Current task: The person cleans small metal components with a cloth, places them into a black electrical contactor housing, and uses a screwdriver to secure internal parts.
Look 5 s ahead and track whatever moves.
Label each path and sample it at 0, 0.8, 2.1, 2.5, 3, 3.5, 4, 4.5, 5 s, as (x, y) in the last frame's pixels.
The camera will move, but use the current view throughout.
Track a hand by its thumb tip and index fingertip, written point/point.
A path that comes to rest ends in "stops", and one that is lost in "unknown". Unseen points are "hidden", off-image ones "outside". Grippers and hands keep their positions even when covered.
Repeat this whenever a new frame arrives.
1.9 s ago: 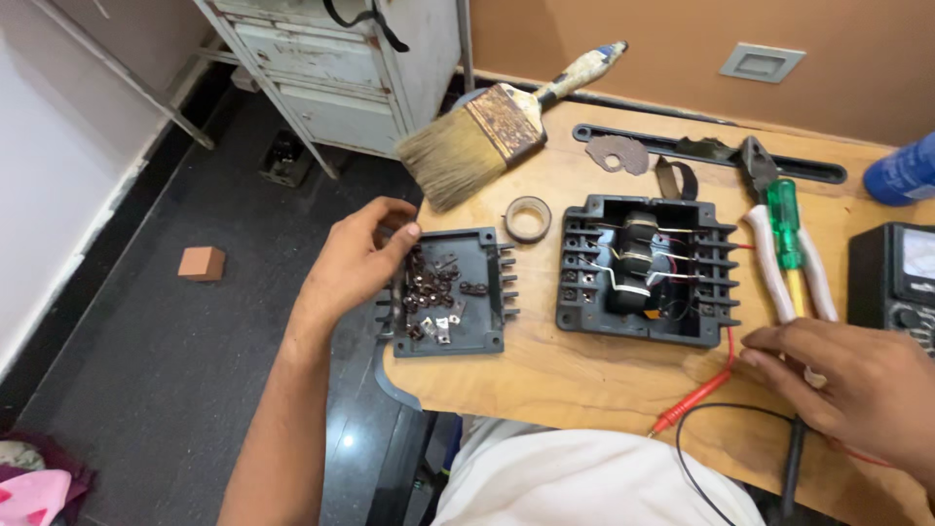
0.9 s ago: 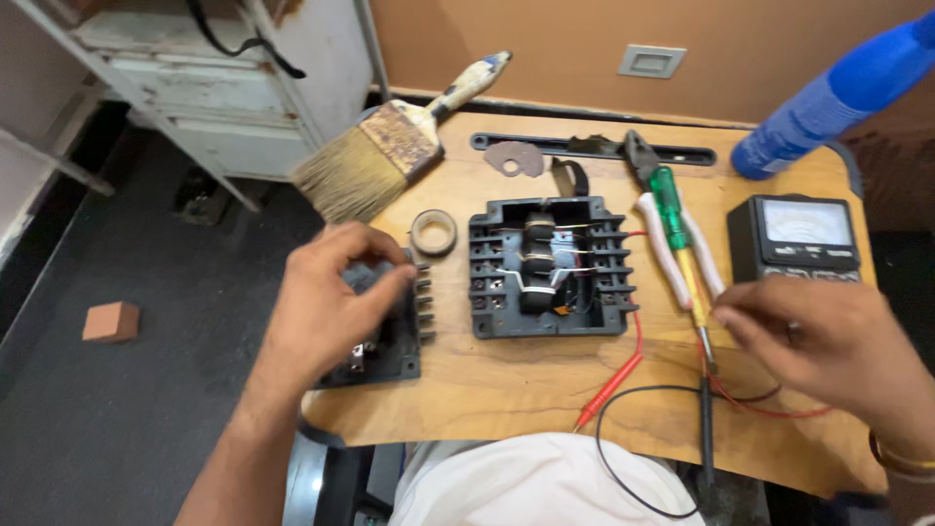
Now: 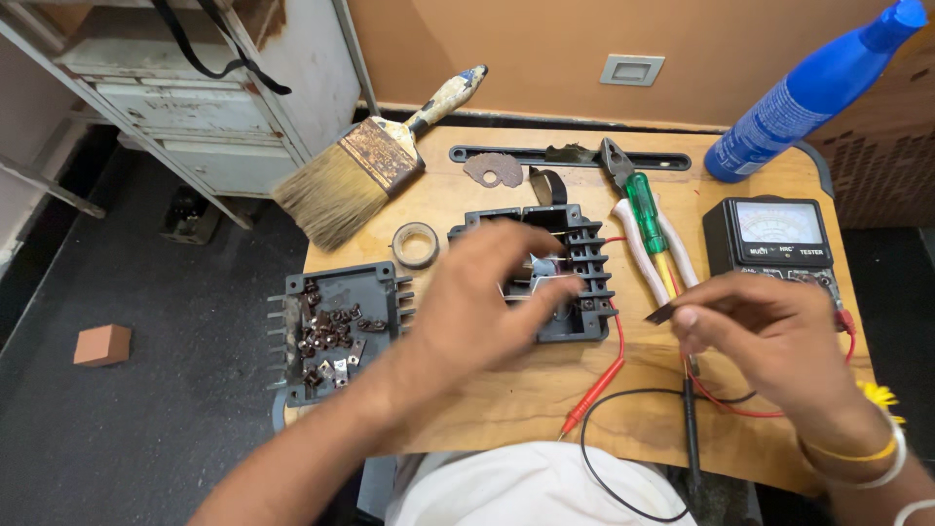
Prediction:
grey patterned cloth: hidden (810, 494) outside (765, 375) (714, 395) (691, 415) (684, 443) (685, 443) (667, 439)
left hand: (577, 294)/(554, 260) (596, 256)/(580, 244) (790, 431)/(772, 402) (702, 261)/(696, 254) (667, 283)/(668, 260) (660, 278)/(649, 306) (635, 323)/(628, 328) (646, 322)/(637, 338) (637, 315)/(636, 337)
right hand: (686, 317)/(679, 306) (924, 281)/(910, 291) outside (763, 244)/(756, 242) (694, 275)/(697, 264) (664, 319)/(652, 275) (669, 318)/(673, 302) (667, 323)/(667, 335) (663, 322)/(672, 337)

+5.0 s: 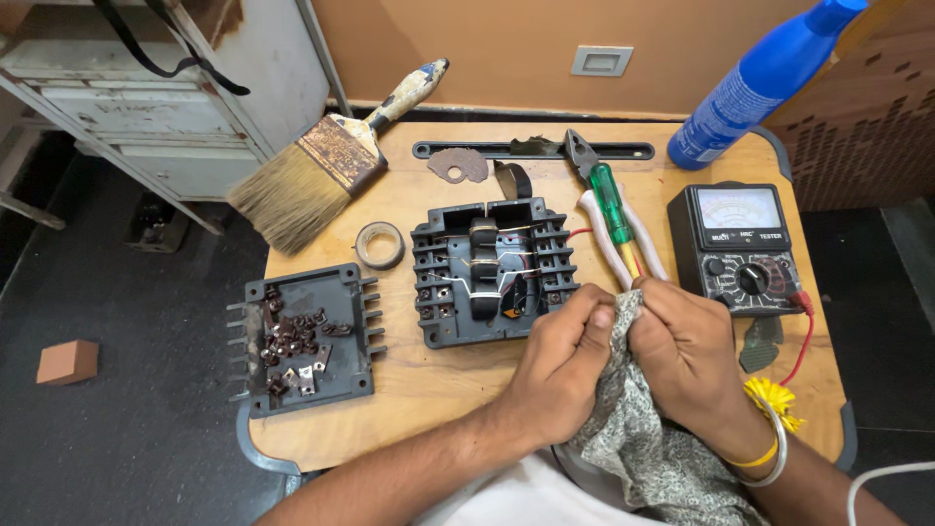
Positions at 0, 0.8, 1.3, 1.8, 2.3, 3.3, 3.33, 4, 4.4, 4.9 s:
grey patterned cloth: (636, 431) (650, 431) (663, 439) (686, 446) (685, 444) (721, 423) (726, 420) (784, 476) (719, 456) (719, 456)
left hand: (607, 305)/(608, 327) (595, 337)/(618, 316) (640, 381)/(647, 371) (673, 387)/(677, 379) (665, 367)/(673, 365) (664, 332)/(682, 333) (668, 332)/(686, 333) (746, 480)/(753, 417) (419, 163)/(417, 159) (451, 181)/(459, 144)
right hand: (634, 312)/(643, 326) (622, 349)/(637, 310) (686, 374)/(691, 369) (716, 390)/(728, 382) (696, 393)/(696, 359) (863, 387)/(855, 391) (872, 388)/(863, 391) (622, 224)/(594, 214) (601, 201)/(582, 186) (630, 196)/(607, 178)

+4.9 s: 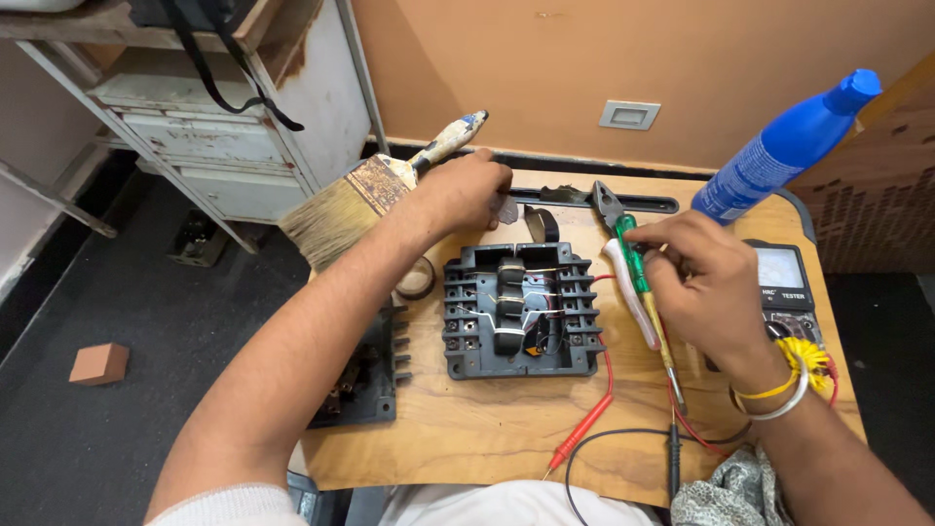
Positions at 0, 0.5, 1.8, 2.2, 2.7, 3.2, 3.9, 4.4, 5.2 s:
grey patterned cloth: (730, 494) (730, 494) (730, 494) outside (720, 516) stops
dark green sandpaper piece: (791, 397) (791, 397) (791, 397) (791, 397) (791, 397) (848, 401) (918, 338) (609, 313) (597, 319)
black contactor housing: (520, 310) (520, 310) (520, 310) (520, 310) (520, 310) (520, 310) (520, 310) (522, 300) (505, 260)
brown sanding disc scrap with hole: (504, 210) (486, 222) (474, 221) (474, 221) (474, 221) (474, 221) (474, 221) (474, 221) hidden
curled black abrasive strip: (541, 224) (541, 224) (541, 224) (541, 224) (541, 224) (541, 224) (541, 224) (541, 224) (531, 186)
left hand: (488, 226)/(498, 193) (497, 214)/(495, 194) (319, 230)/(277, 246) (267, 308)/(259, 308) (362, 305)/(340, 282) (500, 356)/(480, 343) (598, 377)/(592, 372) (575, 405)/(549, 331) (522, 337)/(526, 269)
right hand: (658, 251)/(637, 233) (673, 257)/(655, 238) (781, 354)/(768, 336) (806, 484)/(802, 471) (919, 414)/(901, 432) (876, 397)/(923, 403) (830, 392)/(870, 371) (606, 326)/(673, 307) (597, 329)/(648, 312)

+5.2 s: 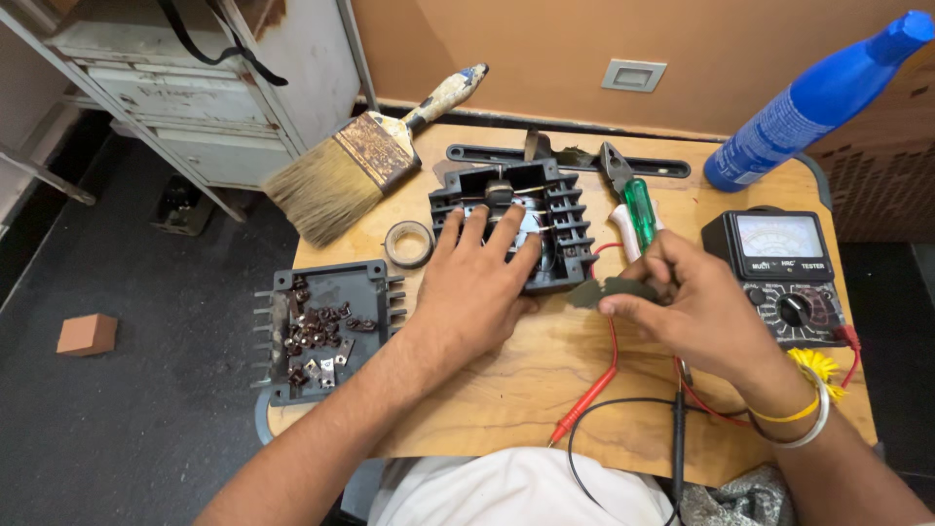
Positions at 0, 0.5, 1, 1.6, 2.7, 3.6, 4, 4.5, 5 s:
small dark metal contact plate: hidden hidden (554, 322) (555, 323) (614, 288) (630, 296) (628, 288) (631, 278) (629, 268)
dark green sandpaper piece: (611, 294) (554, 338) (518, 322) (665, 315) (640, 292) (652, 297) (645, 291) (657, 266) (653, 260)
left hand: (526, 311)/(532, 238) (553, 359)/(542, 355) (510, 341)/(501, 336) (565, 347)/(543, 308) (598, 296)/(597, 283) (608, 296)/(611, 266) (609, 291)/(607, 255) (612, 281)/(608, 253) (610, 277)/(603, 251)
right hand: (607, 303)/(664, 286) (569, 338)/(602, 326) (592, 327)/(574, 296) (671, 320)/(676, 314) (647, 288)/(646, 251) (667, 303)/(689, 288) (653, 295)/(679, 289) (663, 266)/(690, 265) (663, 254)/(683, 257)

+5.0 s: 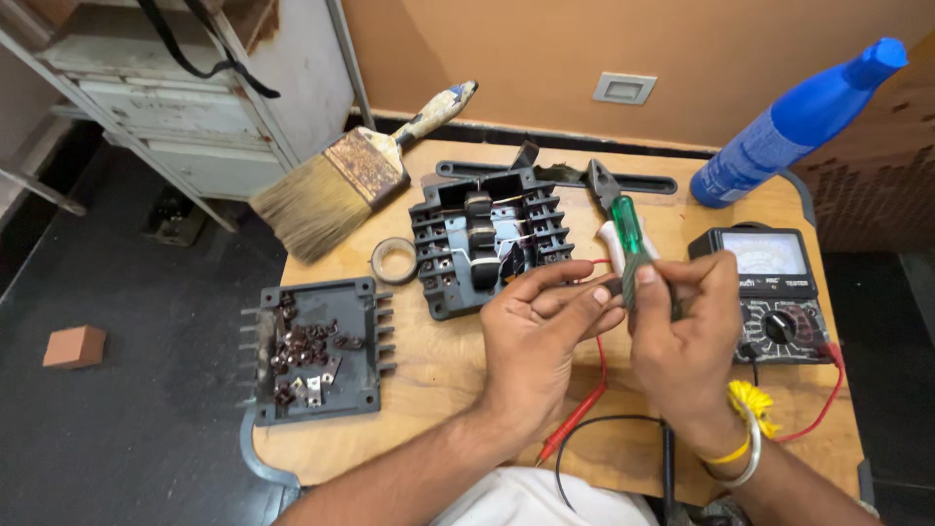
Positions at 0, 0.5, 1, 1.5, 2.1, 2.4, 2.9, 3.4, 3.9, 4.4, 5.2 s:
small dark metal contact plate: (615, 288) (621, 286) (615, 279) (613, 279) (610, 278) (608, 274) hidden hidden hidden hidden (594, 281)
dark green sandpaper piece: (637, 281) (648, 273) (633, 283) (620, 286) (631, 281) (623, 281) (605, 288) (609, 283) (612, 283) (617, 280) (608, 278)
left hand: (596, 298)/(589, 271) (598, 292)/(594, 272) (599, 285)/(595, 267) (588, 280)/(568, 274) (587, 277)/(559, 280) (588, 276)/(554, 280) (575, 272)/(532, 286) (576, 270)/(532, 288) (583, 273)/(537, 297) (588, 279)/(547, 304) (587, 279)/(548, 320)
right hand: (649, 274)/(668, 277) (658, 263)/(676, 269) (641, 278)/(659, 280) (632, 278)/(648, 283) (637, 277)/(652, 278) (628, 276)/(645, 276) (609, 287)/(623, 286) (616, 278)/(632, 279) (622, 274)/(637, 275) (625, 268)/(643, 270) (617, 267)/(632, 269)

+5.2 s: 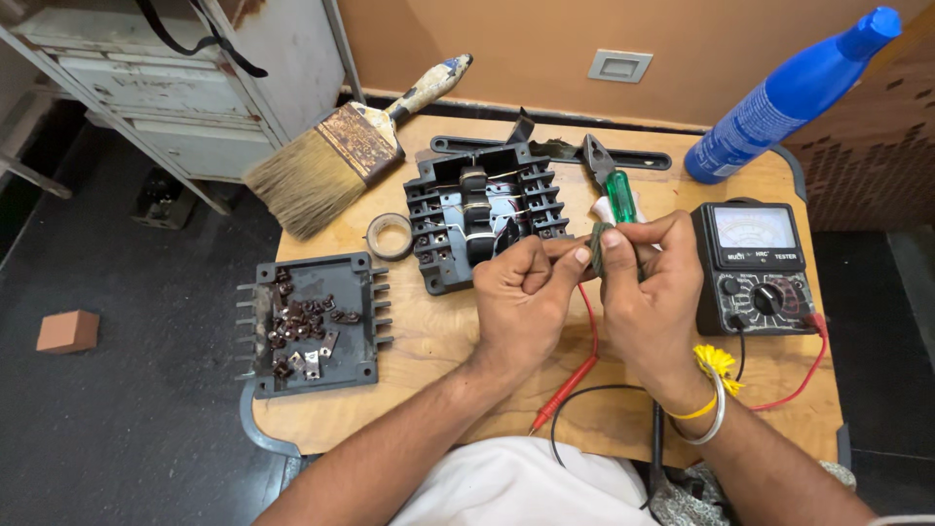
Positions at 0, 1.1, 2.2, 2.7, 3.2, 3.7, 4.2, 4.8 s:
small dark metal contact plate: (587, 251) (609, 258) (600, 290) (611, 283) (614, 276) (617, 269) (620, 263) (614, 261)
dark green sandpaper piece: (600, 248) (626, 273) (618, 282) (629, 268) (617, 270) (625, 260) (639, 245) (638, 244)
left hand: (580, 249)/(542, 289) (586, 264)/(598, 235) (578, 286)/(619, 270) (594, 279)/(621, 262) (589, 258)/(622, 246) (595, 250)/(626, 236) (599, 259)/(626, 241) (592, 264)/(619, 250)
right hand: (610, 237)/(625, 238) (636, 252)/(628, 250) (632, 266)/(658, 262) (644, 252)/(672, 259) (629, 258)/(658, 261) (644, 245)/(673, 253) (658, 230)/(679, 238) (651, 233)/(673, 245)

